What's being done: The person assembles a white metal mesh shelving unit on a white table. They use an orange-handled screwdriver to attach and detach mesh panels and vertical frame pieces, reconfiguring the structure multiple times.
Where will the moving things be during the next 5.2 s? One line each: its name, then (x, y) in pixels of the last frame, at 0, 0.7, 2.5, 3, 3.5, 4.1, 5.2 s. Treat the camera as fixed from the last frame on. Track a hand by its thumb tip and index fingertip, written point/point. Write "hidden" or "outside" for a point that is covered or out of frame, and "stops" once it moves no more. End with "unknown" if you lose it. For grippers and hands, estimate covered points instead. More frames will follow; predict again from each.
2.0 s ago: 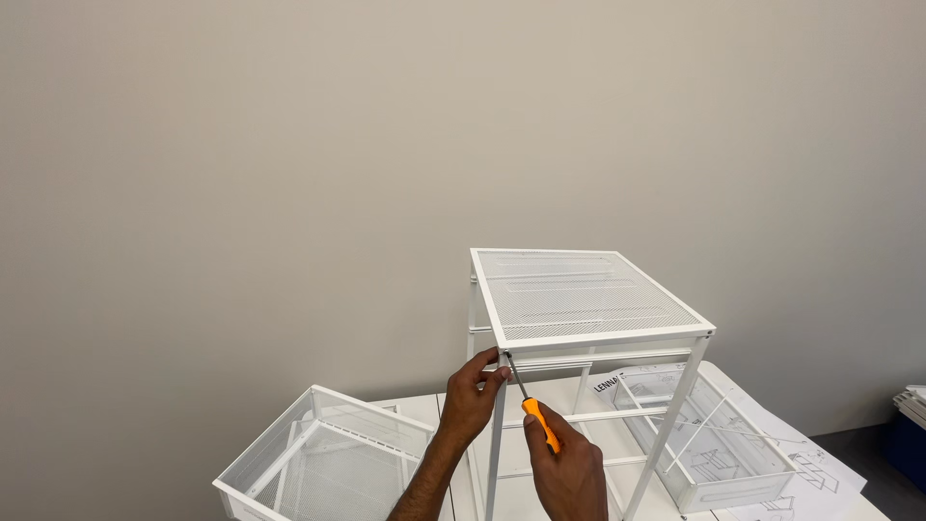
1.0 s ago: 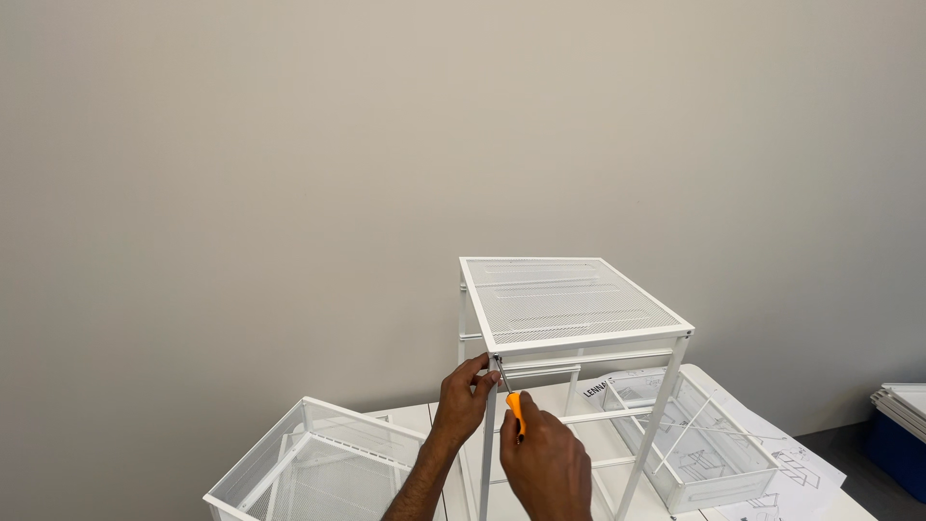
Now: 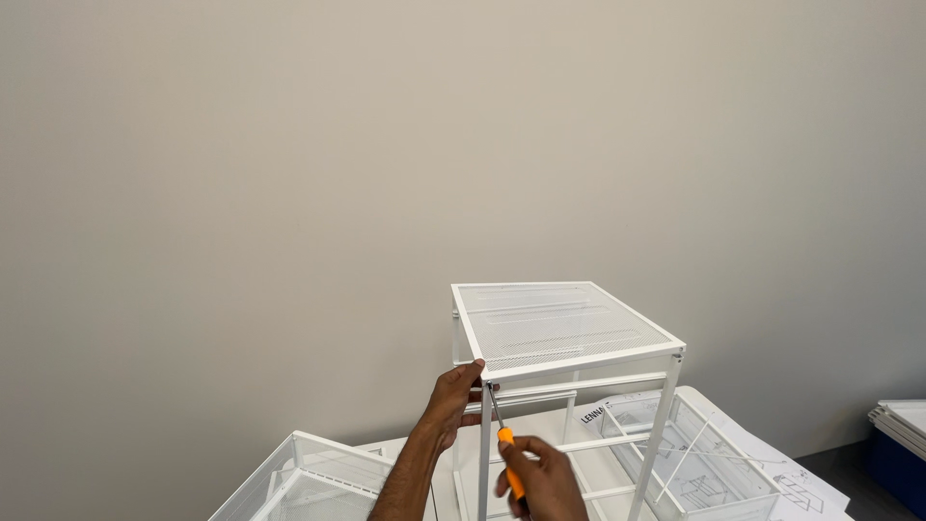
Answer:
orange-handled screwdriver: (505, 436) (507, 417) (502, 425) stops
right hand: (503, 442)/(498, 453) (519, 439)/(510, 401) (504, 452)/(508, 411) (505, 443)/(512, 415) (511, 445)/(507, 420) (502, 437)/(506, 416) (515, 437)/(523, 410)

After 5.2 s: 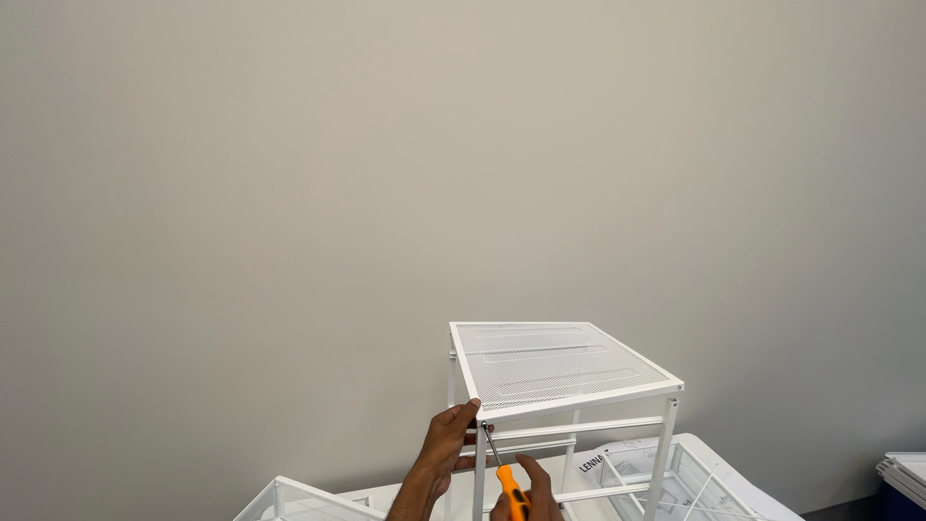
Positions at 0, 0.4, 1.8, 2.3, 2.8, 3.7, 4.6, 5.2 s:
orange-handled screwdriver: (503, 472) hidden (506, 476) (503, 480) (505, 480) (505, 477) (511, 480) outside
small metal screw: (483, 424) hidden (484, 423) (484, 422) (483, 421) (485, 425) (486, 423) (501, 458)

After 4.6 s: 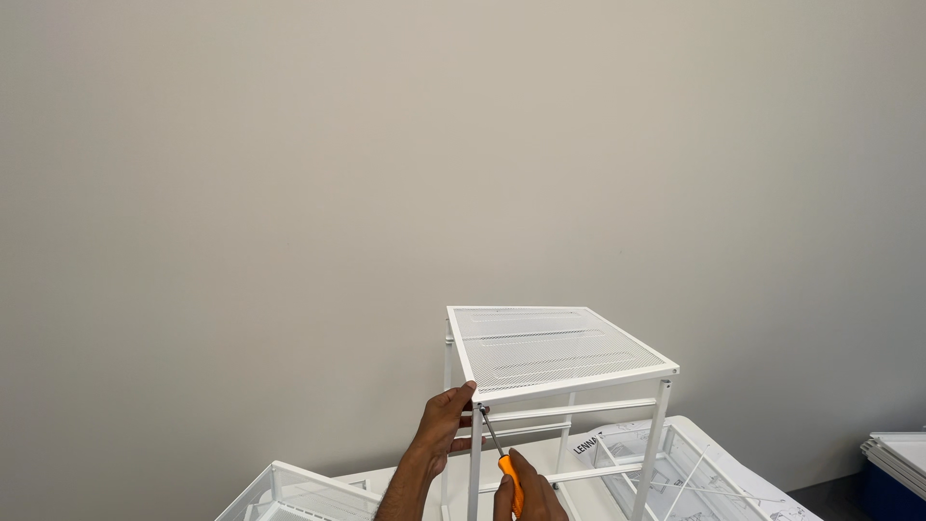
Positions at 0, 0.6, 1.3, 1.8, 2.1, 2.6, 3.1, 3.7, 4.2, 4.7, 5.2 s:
orange-handled screwdriver: (505, 462) (528, 504) outside outside outside outside outside outside (722, 421) (691, 370) (696, 354)
white mesh top panel: (551, 347) (551, 347) (551, 347) (551, 347) (551, 347) (551, 347) (551, 347) (551, 347) (551, 347) (559, 350) (562, 323)
small metal screw: (480, 407) (496, 440) outside outside outside outside outside hidden hidden hidden hidden
left hand: (474, 380)/(477, 400) (470, 383)/(479, 405) outside outside outside outside outside outside outside (478, 367)/(476, 373) (490, 338)/(498, 356)
right hand: (512, 476)/(514, 451) (536, 520)/(533, 492) outside outside outside outside outside outside (702, 409)/(682, 417) (673, 364)/(675, 384) (673, 353)/(678, 365)

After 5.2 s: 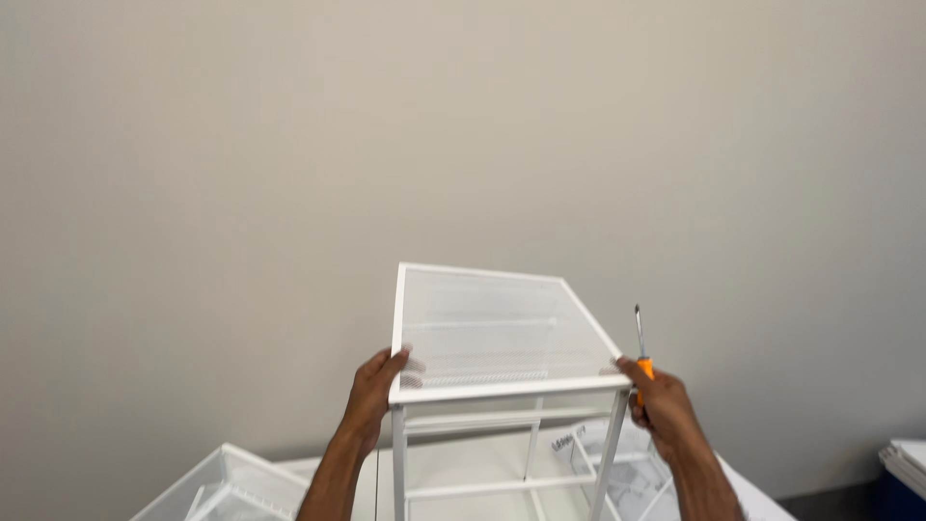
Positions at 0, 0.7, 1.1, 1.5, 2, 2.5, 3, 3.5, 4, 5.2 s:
orange-handled screwdriver: (644, 365) outside outside outside outside outside outside outside outside outside
white mesh top panel: (496, 330) outside outside (775, 513) (671, 485) (662, 496) stops
white metal shelving frame: (495, 466) (495, 466) (495, 466) (495, 466) (495, 466) (495, 466) (495, 466) (495, 466) (495, 466) (510, 480)
left hand: (407, 349)/(418, 366) outside outside outside outside outside outside outside outside outside
right hand: (619, 362)/(624, 376) outside outside outside outside outside outside outside outside outside/(603, 512)

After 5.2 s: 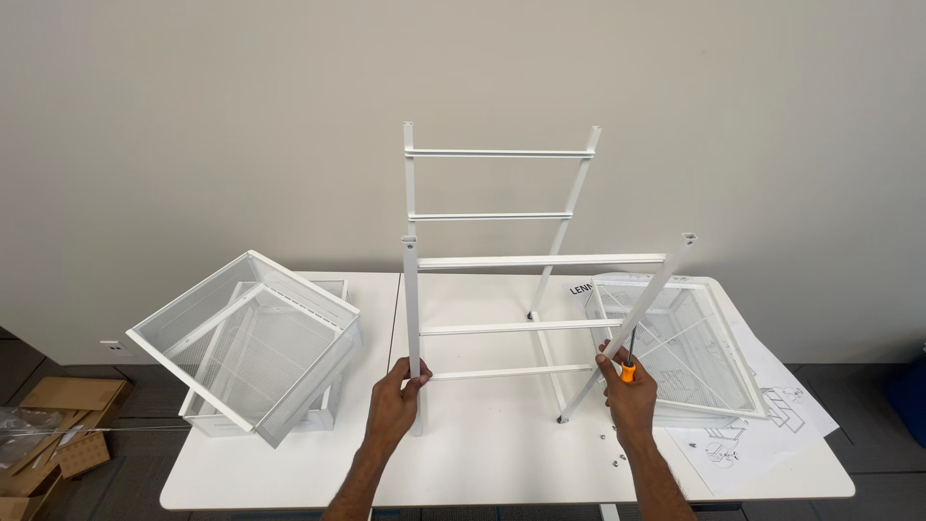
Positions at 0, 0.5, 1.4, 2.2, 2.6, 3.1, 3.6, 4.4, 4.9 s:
orange-handled screwdriver: (629, 368) (632, 375) (538, 445) (529, 441) (596, 403) (633, 320) (621, 341) (573, 435) (524, 442)
left hand: (420, 375)/(425, 374) (447, 402)/(451, 397) (443, 365)/(447, 352) (411, 311)/(398, 284) (477, 416)/(462, 389) (475, 431)/(487, 417) (415, 402)/(421, 395) (382, 337)/(390, 325) (383, 351)/(370, 321)
right hand: (600, 356)/(604, 346) (615, 364)/(617, 350) (508, 436)/(514, 419) (505, 433)/(509, 422) (577, 388)/(576, 376) (614, 325)/(619, 302) (590, 338)/(593, 334) (537, 431)/(539, 425) (487, 442)/(508, 445)

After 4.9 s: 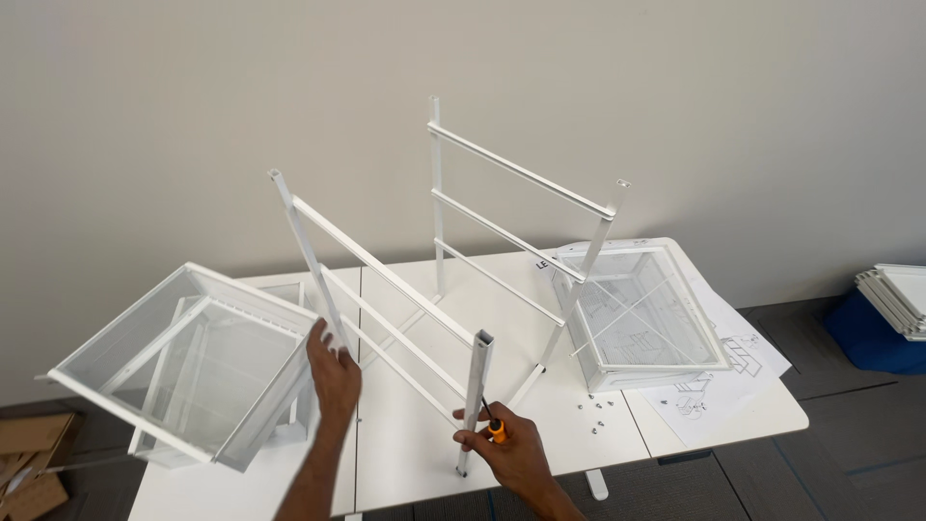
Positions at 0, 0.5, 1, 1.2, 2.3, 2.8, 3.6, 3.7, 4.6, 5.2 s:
orange-handled screwdriver: (495, 427) (583, 337) (569, 332) (565, 342) (538, 395) (577, 386) (595, 347) (590, 341) (570, 320) (591, 356)
white metal shelving frame: (449, 297) (436, 301) (441, 305) (437, 297) (447, 293) (450, 251) (461, 283) (456, 282) (458, 316) (463, 318)
left hand: (342, 352)/(325, 322) (465, 445)/(445, 420) (415, 432)/(417, 417) (388, 412)/(388, 398) (381, 406)/(383, 393) (383, 409)/(384, 400) (382, 372)/(386, 354) (380, 363)/(384, 346) (375, 331)/(381, 323) (358, 381)/(361, 367)
right hand: (458, 433)/(479, 432) (567, 333)/(575, 308) (548, 332)/(550, 330) (540, 341)/(546, 336) (518, 393)/(521, 384) (551, 384)/(552, 373) (569, 338)/(563, 331) (566, 331)/(560, 326) (548, 308)/(542, 312) (568, 337)/(555, 343)

